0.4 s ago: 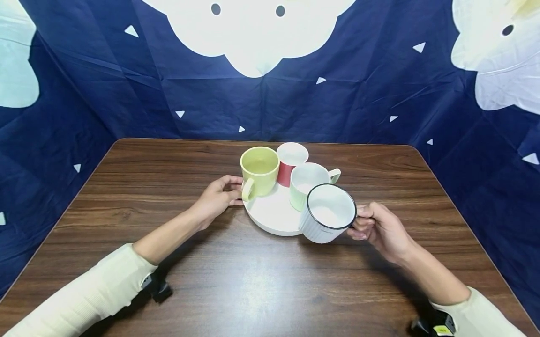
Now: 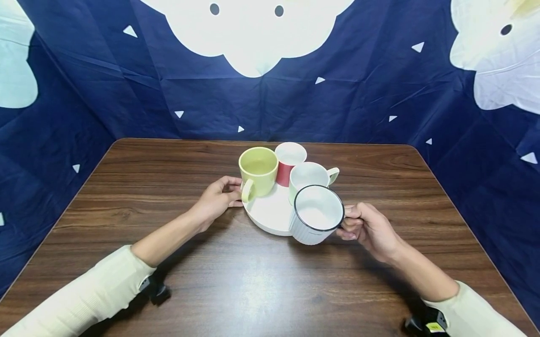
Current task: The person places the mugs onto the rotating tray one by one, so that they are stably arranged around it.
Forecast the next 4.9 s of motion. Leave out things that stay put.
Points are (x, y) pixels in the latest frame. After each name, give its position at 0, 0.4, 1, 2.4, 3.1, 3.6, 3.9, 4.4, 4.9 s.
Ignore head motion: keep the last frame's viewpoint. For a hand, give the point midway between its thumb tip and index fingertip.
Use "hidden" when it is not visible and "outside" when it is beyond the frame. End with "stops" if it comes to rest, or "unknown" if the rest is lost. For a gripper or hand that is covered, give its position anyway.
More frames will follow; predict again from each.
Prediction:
white mug with black rim and handle: (316, 215) (305, 215) (294, 210) (282, 203) stops
right hand: (347, 219) (337, 220) (323, 218) (303, 214) (298, 219) (295, 222) (300, 214) (316, 205) (322, 205)

